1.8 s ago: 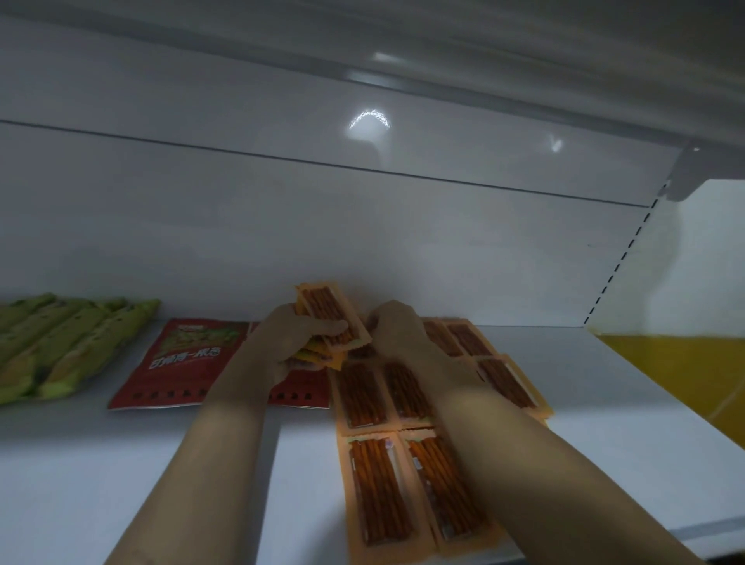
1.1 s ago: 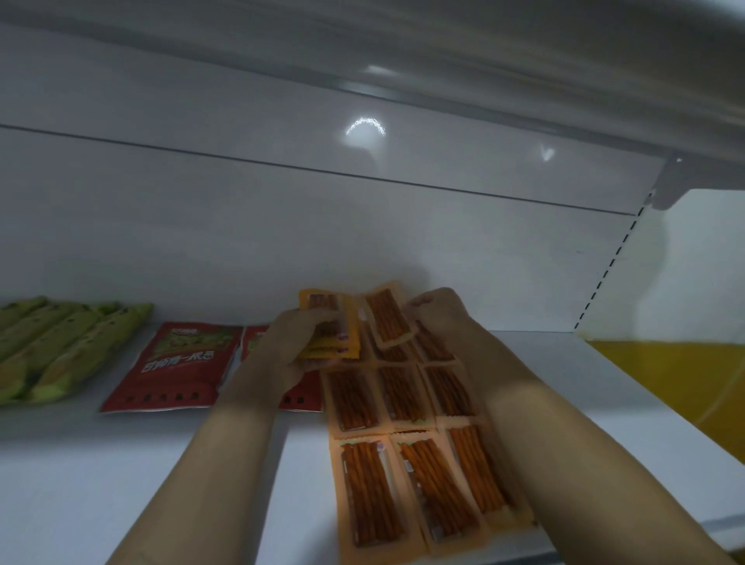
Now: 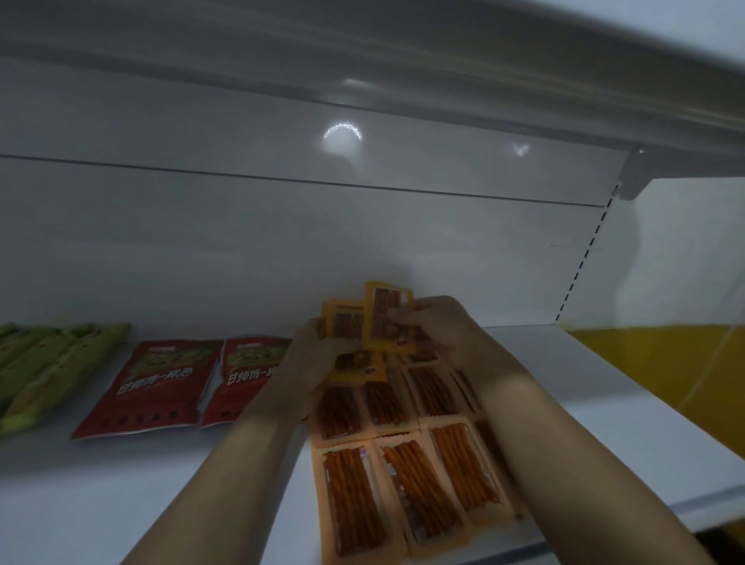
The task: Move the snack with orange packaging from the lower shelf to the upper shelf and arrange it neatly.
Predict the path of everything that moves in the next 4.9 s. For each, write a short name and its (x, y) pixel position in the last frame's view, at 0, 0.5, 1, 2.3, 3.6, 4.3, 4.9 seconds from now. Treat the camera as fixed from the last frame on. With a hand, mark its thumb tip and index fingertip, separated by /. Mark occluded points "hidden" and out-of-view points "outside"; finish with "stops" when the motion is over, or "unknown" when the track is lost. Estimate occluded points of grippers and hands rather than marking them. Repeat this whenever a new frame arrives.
stack of orange snack packets: (347, 338) (353, 335) (355, 333) (346, 324) (369, 320) (361, 319) (366, 330)
yellow-edged snack stick packet: (389, 317) (361, 337) hidden (354, 322) (409, 323) hidden hidden
orange snack stick packet: hidden (391, 320) (399, 337) (407, 341) hidden hidden (409, 342)
orange snack stick packet: hidden hidden hidden hidden hidden (395, 318) (448, 337)
left hand: (363, 342)/(368, 331) (368, 332)/(360, 324) (388, 337)/(382, 328) (348, 327)/(355, 314) (382, 327)/(375, 316) (382, 326)/(380, 317) (375, 333)/(380, 323)
right hand: (387, 318)/(390, 322) (408, 326)/(403, 312) (411, 327)/(402, 328) (425, 341)/(411, 338) (406, 319)/(408, 307) (420, 325)/(400, 316) (456, 338)/(452, 331)

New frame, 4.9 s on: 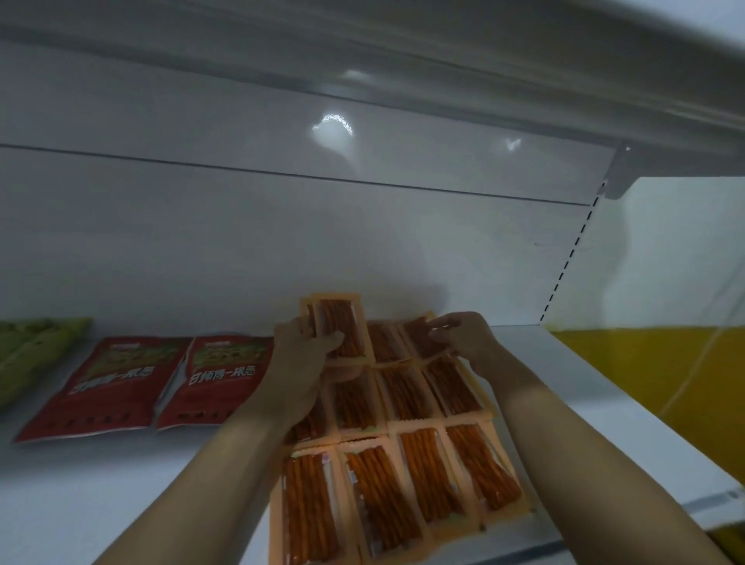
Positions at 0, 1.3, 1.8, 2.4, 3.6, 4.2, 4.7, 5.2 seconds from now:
orange snack stick packet: (340, 327) (461, 371) (453, 382) hidden (459, 386) (459, 386) (459, 386) hidden
orange snack stick packet: hidden (370, 357) (353, 354) (378, 359) (352, 400) (371, 429) (371, 429) hidden
left hand: (344, 333)/(349, 323) (374, 351)/(380, 346) (352, 350)/(352, 353) (318, 370)/(315, 353) (313, 419)/(306, 409) (318, 529)/(301, 475) outside unknown
right hand: (433, 338)/(430, 330) (470, 369)/(476, 363) (455, 362)/(460, 351) (383, 358)/(382, 335) (355, 403)/(347, 380) (363, 499)/(352, 423) outside unknown

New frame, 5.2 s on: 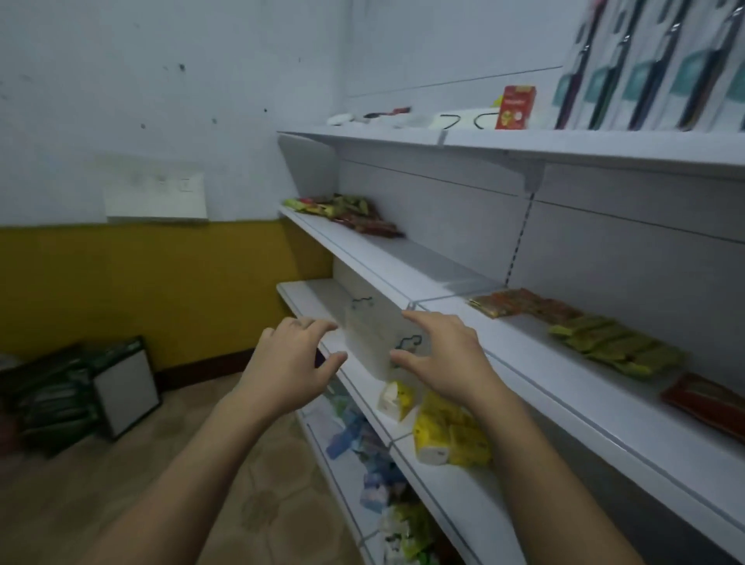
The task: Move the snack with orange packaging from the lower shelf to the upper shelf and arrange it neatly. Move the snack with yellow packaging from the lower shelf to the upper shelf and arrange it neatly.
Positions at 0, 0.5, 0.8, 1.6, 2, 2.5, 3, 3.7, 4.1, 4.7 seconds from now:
left hand: (348, 346)/(340, 319) (267, 320)/(259, 301) (277, 291)/(270, 277) (297, 236)/(295, 228) (286, 218)/(288, 211) (294, 214)/(297, 210) (319, 204)/(320, 201) (337, 203)/(340, 201) (337, 205)/(337, 194) (329, 194)/(327, 191)
right hand: (385, 346)/(401, 302) (294, 315)/(308, 282) (290, 284)/(302, 261) (303, 233)/(313, 220) (291, 213)/(303, 203) (303, 212)/(315, 204) (334, 201)/(344, 197) (339, 195)/(350, 190) (340, 198)/(351, 193) (339, 190)/(344, 188)

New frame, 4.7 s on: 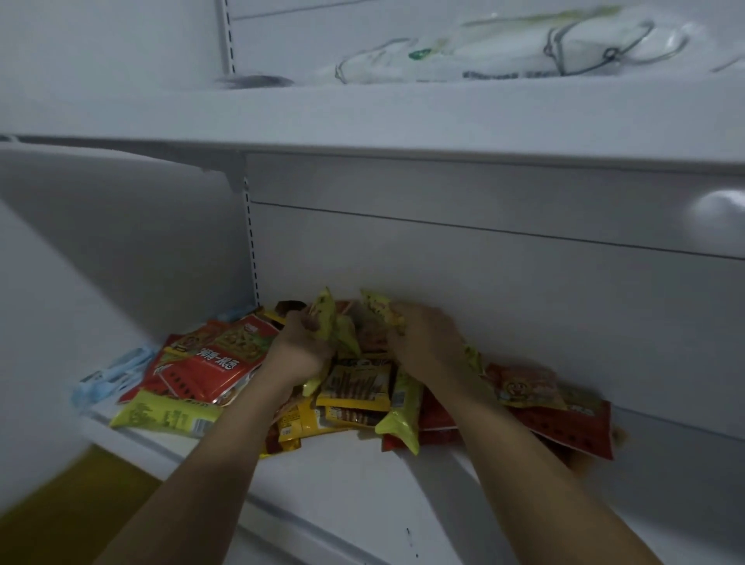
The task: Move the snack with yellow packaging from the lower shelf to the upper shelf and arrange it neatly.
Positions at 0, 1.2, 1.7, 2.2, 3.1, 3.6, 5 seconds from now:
long yellow snack bar: (320, 332) (357, 349) (357, 357) (356, 363) (462, 361) (557, 432) hidden
long yellow snack bar: (383, 311) (390, 340) (393, 355) (389, 363) (496, 367) (602, 442) hidden
long yellow snack bar: (438, 337) (438, 337) (430, 334) (429, 332) (530, 370) (649, 471) hidden
left hand: (336, 339)/(317, 326) (412, 347)/(399, 339) (423, 356)/(379, 338) (410, 362)/(386, 349) (503, 382)/(492, 353) (610, 463)/(598, 423) unknown
right hand: (391, 326)/(390, 308) (398, 382)/(396, 352) (460, 339)/(470, 334) (442, 347)/(457, 343) (528, 384)/(533, 346) (641, 472)/(689, 434) unknown

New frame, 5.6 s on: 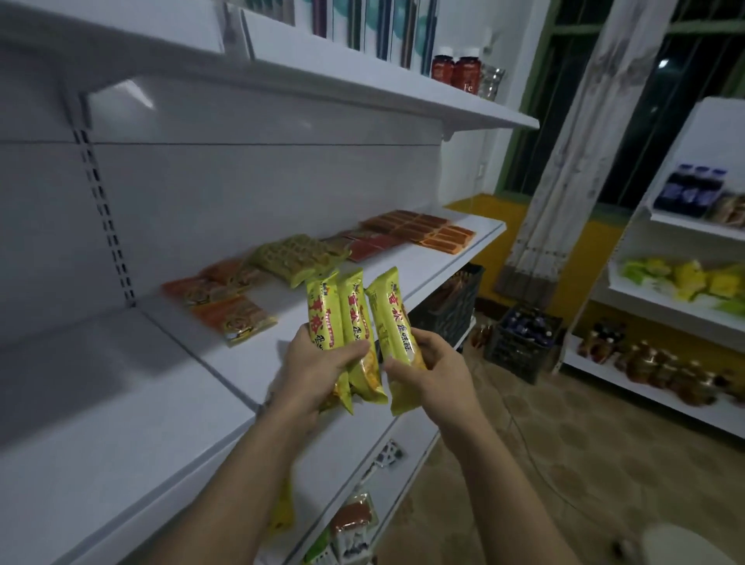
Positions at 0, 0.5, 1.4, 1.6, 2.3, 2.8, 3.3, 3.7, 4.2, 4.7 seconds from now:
long yellow snack bar: (327, 339) (344, 288) (346, 271) (347, 277) (355, 283) (352, 280) (345, 279) (336, 285) (343, 287) (350, 278)
long yellow snack bar: (359, 334) (367, 287) (352, 272) (353, 275) (361, 281) (363, 269) (354, 275) (356, 275) (357, 272) (365, 276)
long yellow snack bar: (396, 338) (388, 283) (362, 264) (368, 271) (371, 274) (375, 272) (375, 272) (375, 272) (372, 262) (393, 262)
left hand: (375, 344)/(348, 326) (373, 288)/(364, 276) (366, 267)/(354, 261) (364, 268)/(352, 266) (365, 274)/(361, 271) (364, 271)/(363, 271) (354, 265)/(347, 270) (340, 267)/(330, 273) (344, 265)/(339, 271) (349, 277)/(332, 283)
right hand: (382, 361)/(397, 333) (399, 281)/(390, 272) (373, 258)/(369, 247) (376, 261)/(372, 249) (386, 266)/(378, 257) (381, 273)/(369, 250) (378, 307)/(373, 291) (376, 306)/(373, 291) (371, 287)/(373, 280) (365, 289)/(352, 276)

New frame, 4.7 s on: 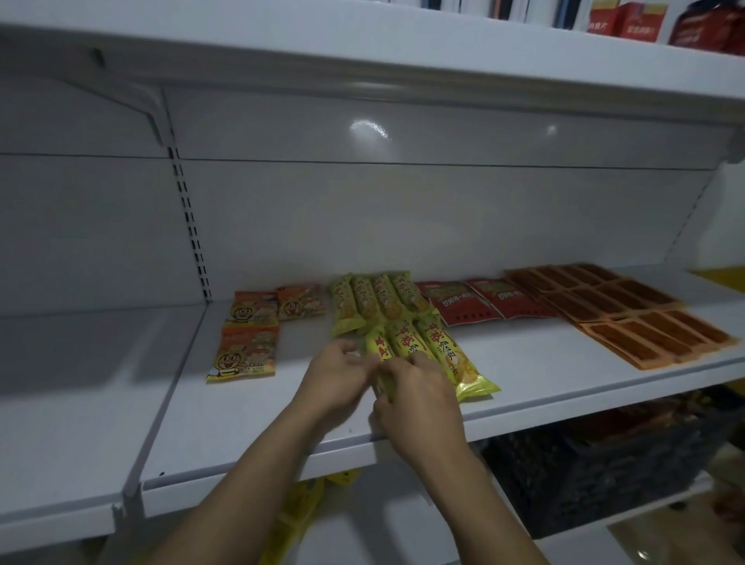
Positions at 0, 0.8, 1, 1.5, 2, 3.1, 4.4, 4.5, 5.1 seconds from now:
long yellow snack bar: (380, 355) (397, 368) (403, 363) (404, 368) (409, 367) (412, 357) (411, 374) (412, 371) (398, 385)
long yellow snack bar: (410, 347) (410, 347) (410, 347) (417, 359) (427, 361) (426, 359) (430, 366) stops
long yellow snack bar: (452, 356) (450, 356) (453, 354) (463, 357) (466, 357) (463, 358) (476, 362) (475, 361) (462, 377)
left hand: (380, 353)/(366, 351) (426, 403)/(398, 341) (421, 389)/(392, 339) (425, 387)/(377, 380) (398, 373)/(376, 358) (452, 385)/(435, 345) (423, 402)/(404, 358) (428, 401)/(409, 360) (256, 402)/(240, 354)
right hand: (380, 382)/(378, 354) (453, 370)/(444, 354) (457, 370)/(447, 353) (458, 372)/(448, 351) (455, 370)/(450, 347) (457, 371)/(448, 349) (456, 374)/(453, 345) (453, 375)/(453, 344) (265, 382)/(281, 322)

